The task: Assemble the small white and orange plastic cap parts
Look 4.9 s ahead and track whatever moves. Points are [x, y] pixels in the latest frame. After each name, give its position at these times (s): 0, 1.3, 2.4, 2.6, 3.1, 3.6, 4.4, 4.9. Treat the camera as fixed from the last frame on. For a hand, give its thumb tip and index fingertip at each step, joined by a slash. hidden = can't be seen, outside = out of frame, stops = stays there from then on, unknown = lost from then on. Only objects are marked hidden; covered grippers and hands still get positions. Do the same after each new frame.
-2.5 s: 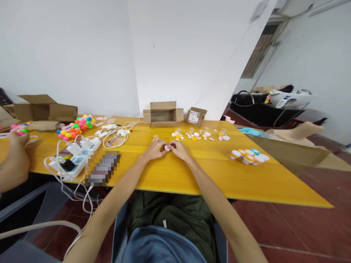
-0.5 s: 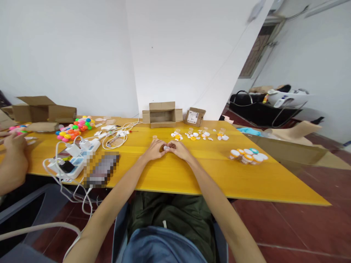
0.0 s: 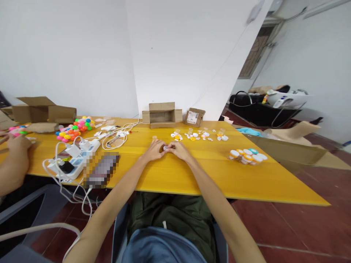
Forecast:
left hand: [167, 151]/[167, 149] [166, 150]/[166, 148] [149, 142]/[153, 140] [149, 142]/[153, 141] [158, 145]/[160, 143] [159, 146]/[159, 146] [158, 144]/[158, 145] [162, 141]/[161, 143]
right hand: [165, 151]/[166, 152] [165, 150]/[166, 151] [168, 145]/[167, 145] [166, 145]/[165, 145] [159, 148]/[157, 145] [159, 149]/[158, 148] [162, 146]/[159, 147] [164, 141]/[160, 142]

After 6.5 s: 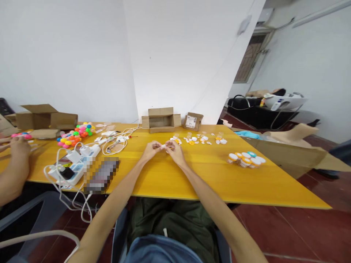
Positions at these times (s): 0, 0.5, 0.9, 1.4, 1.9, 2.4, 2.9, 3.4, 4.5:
left hand: [165, 148]/[161, 148] [165, 149]/[161, 149] [165, 149]/[161, 150] [165, 148]/[162, 149] [150, 147]/[151, 147] [153, 150]/[152, 151] [163, 147]/[159, 149] [164, 146]/[164, 147] [164, 149]/[166, 147]

